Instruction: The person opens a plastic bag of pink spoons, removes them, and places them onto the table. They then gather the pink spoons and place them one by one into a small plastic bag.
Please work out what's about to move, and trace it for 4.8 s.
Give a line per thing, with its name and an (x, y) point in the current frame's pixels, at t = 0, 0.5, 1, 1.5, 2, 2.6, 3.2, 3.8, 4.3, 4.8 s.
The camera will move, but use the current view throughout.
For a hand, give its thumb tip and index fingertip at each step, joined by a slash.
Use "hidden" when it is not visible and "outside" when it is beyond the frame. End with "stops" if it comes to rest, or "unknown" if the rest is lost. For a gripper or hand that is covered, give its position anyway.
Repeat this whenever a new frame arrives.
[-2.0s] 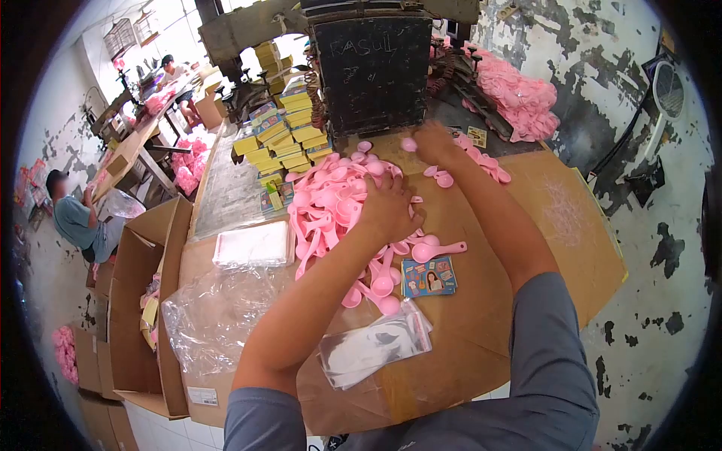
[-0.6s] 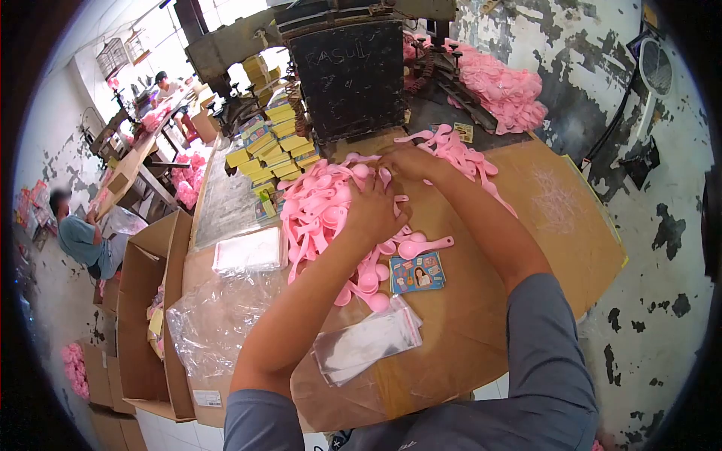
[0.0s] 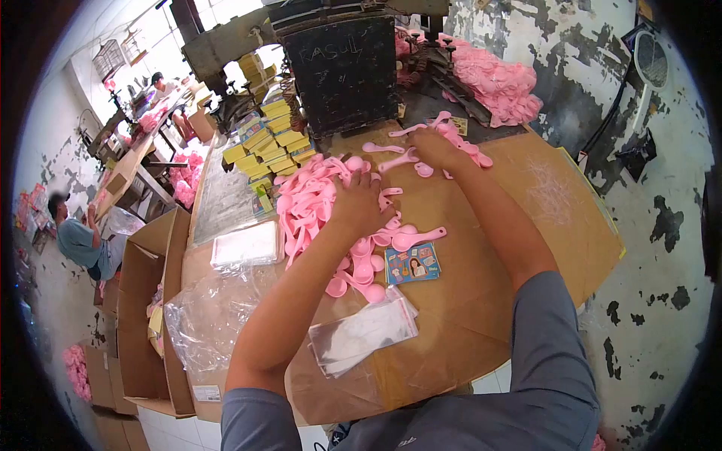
large pink plastic spoon: (416, 238) (416, 238) (418, 231) (407, 220) (407, 220) (406, 196) hidden hidden hidden hidden
pink plastic spoon: (397, 162) (398, 185) (388, 172) (388, 172) (388, 172) (395, 176) hidden hidden hidden hidden
pink plastic spoon: (397, 231) (397, 231) (422, 213) (434, 183) hidden hidden hidden hidden hidden hidden
left hand: (389, 208)/(374, 180) (388, 211)/(372, 177) (383, 210)/(376, 178) (383, 215)/(383, 193) (378, 215)/(378, 196) (376, 218)/(374, 186) (379, 220)/(374, 189) (378, 220)/(368, 182) (380, 215)/(359, 177) (380, 218)/(356, 185)
right hand: (415, 156)/(410, 148) (410, 189)/(405, 180) (438, 233)/(438, 220) (437, 200)/(437, 186) (395, 172)/(388, 158) (409, 189)/(402, 181) (378, 172)/(359, 158) (384, 169)/(372, 159) (373, 174)/(366, 159) (388, 155)/(379, 149)

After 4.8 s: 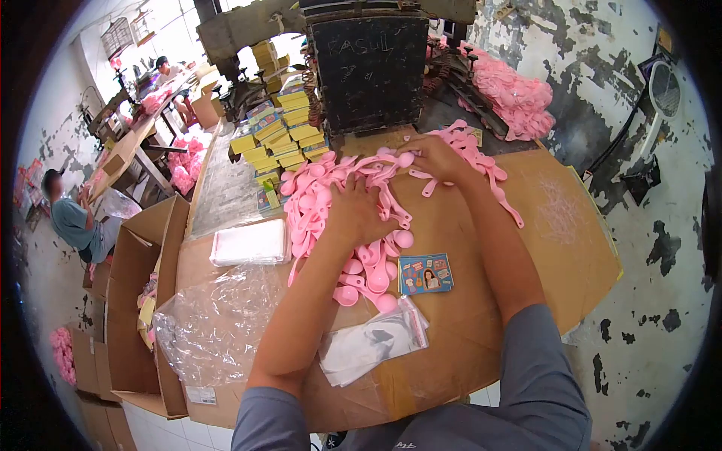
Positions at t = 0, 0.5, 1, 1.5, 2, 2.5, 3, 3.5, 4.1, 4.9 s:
right hand: (408, 161)/(399, 153) (414, 157)/(402, 143) (400, 184)/(393, 170) (429, 164)/(427, 158) (366, 175)/(356, 156) (387, 162)/(385, 148) (397, 165)/(382, 148) (390, 177)/(380, 165) (402, 170)/(399, 160) (411, 148)/(405, 141)

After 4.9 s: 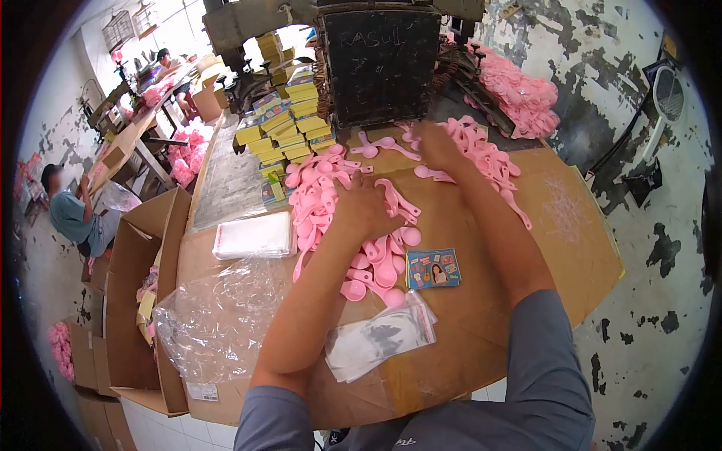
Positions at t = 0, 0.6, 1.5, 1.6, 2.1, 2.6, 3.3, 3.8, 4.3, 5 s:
left hand: (399, 222)/(377, 184) (399, 222)/(379, 182) (338, 182)/(322, 162) (337, 182)/(320, 163) (372, 192)/(365, 167) (380, 207)/(378, 185) (383, 213)/(388, 181) (384, 219)/(383, 200) (382, 219)/(387, 205) (378, 212)/(379, 194)
right hand: (418, 143)/(413, 136) (380, 154)/(370, 146) (377, 173)/(376, 162) (387, 170)/(390, 159) (403, 178)/(393, 161) (403, 193)/(388, 181) (403, 178)/(395, 180) (438, 142)/(438, 135) (405, 192)/(398, 186) (394, 212)/(389, 204)

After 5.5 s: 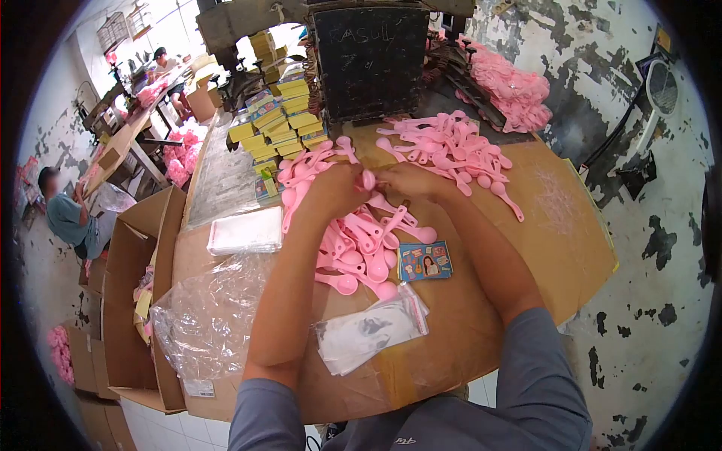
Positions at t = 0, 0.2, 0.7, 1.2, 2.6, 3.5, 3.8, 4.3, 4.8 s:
left hand: (367, 193)/(364, 174) (383, 178)/(371, 142) (382, 202)/(381, 176) (367, 210)/(367, 180) (352, 196)/(349, 180) (351, 177)/(340, 154) (339, 184)/(334, 162) (337, 194)/(331, 181) (339, 193)/(331, 190)
right hand: (369, 176)/(377, 190) (374, 163)/(372, 178) (425, 150)/(427, 134) (414, 213)/(406, 201) (370, 195)/(372, 189) (390, 227)/(402, 217) (426, 174)/(432, 166) (348, 176)/(347, 169) (350, 155)/(359, 150)

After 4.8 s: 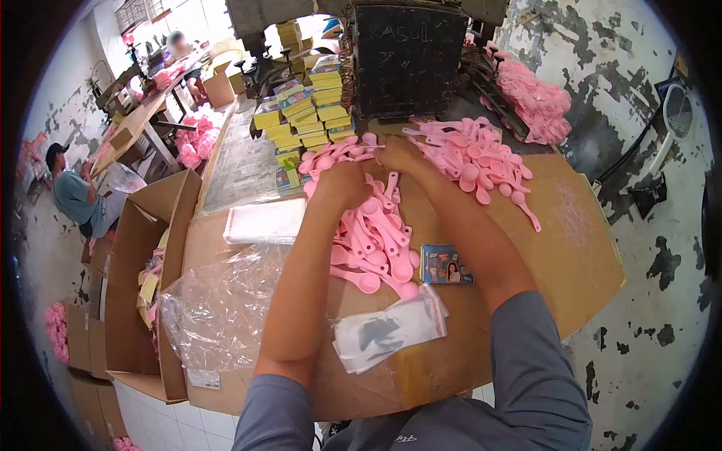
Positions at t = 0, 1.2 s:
pink plastic spoon: (390, 189) (421, 194)
right hand: (376, 152)/(385, 148) (441, 195)/(430, 187)

